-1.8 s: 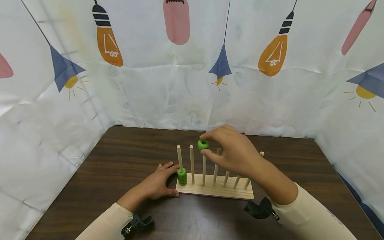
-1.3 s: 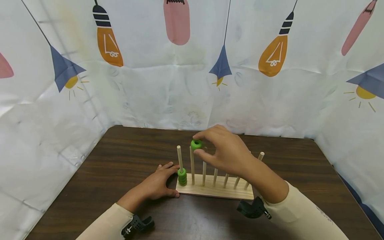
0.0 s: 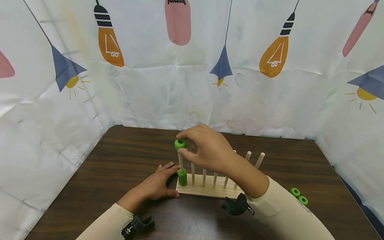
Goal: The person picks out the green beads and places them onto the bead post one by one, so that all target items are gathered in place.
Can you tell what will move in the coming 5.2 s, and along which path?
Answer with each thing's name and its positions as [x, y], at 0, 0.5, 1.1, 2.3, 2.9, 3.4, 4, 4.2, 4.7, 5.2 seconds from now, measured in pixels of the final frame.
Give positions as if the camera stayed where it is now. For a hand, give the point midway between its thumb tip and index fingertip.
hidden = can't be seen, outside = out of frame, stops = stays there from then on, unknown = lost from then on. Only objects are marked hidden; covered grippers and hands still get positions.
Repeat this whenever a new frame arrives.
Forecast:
green wooden bead: [180, 144] [182, 169] stops
green wooden bead: hidden hidden hidden [283, 192] [283, 192] [283, 192] [278, 183] [277, 179] [274, 171] [273, 164]
right hand: [172, 146] [174, 147] [210, 145] [274, 160] [277, 191] [276, 194] [272, 187] [270, 183] [268, 175] [268, 167]

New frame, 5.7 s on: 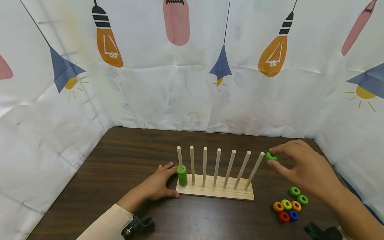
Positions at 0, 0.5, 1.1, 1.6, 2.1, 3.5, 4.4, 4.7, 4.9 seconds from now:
green wooden bead: [271, 157] [271, 152] [267, 149] [259, 149] [252, 149] [234, 148] [224, 147] [221, 146] [217, 146]
right hand: [266, 161] [266, 156] [260, 152] [252, 151] [247, 152] [228, 152] [218, 151] [214, 149] [210, 149]

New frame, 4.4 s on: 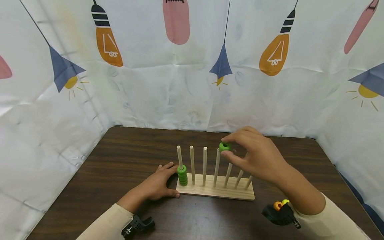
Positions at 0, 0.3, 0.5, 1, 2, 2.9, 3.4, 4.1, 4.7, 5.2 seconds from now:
green wooden bead: [224, 147] [221, 146] [218, 146] [212, 145] [199, 144] [183, 143] [179, 145] [181, 166] stops
right hand: [218, 151] [214, 149] [210, 149] [204, 148] [190, 147] [174, 145] [170, 147] [212, 142] [256, 144] [280, 158]

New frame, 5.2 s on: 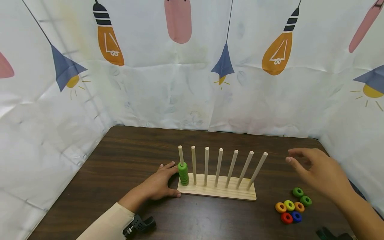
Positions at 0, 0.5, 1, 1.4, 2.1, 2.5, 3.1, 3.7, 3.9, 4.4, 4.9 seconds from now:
green wooden bead: [298, 192] [298, 192] [298, 192] [297, 191] [287, 173] [284, 167] [283, 161] [278, 156] [276, 154] [273, 151] [267, 151]
right hand: [283, 158] [288, 178] [289, 194] [289, 191] [279, 175] [276, 169] [276, 163] [273, 159] [272, 157] [265, 153] [259, 152]

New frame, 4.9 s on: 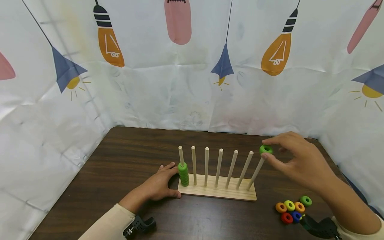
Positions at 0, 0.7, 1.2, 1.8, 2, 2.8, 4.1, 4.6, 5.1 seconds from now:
green wooden bead: [266, 150] [254, 149] [247, 149] [238, 148] [235, 148] [225, 147] [208, 145] [202, 145] [196, 144]
right hand: [259, 152] [248, 151] [241, 151] [232, 151] [229, 151] [217, 149] [200, 147] [193, 146] [186, 146]

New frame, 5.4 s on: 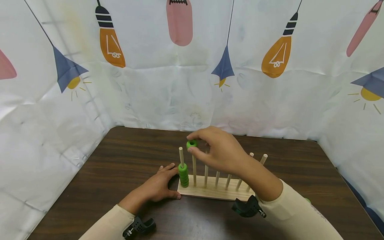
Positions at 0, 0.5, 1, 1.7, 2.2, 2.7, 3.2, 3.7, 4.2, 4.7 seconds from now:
green wooden bead: [191, 145] [184, 145] [182, 163] stops
right hand: [182, 146] [174, 147] [171, 148] [204, 145] [239, 145] [271, 154] [288, 173] [296, 193] [299, 203] [297, 202]

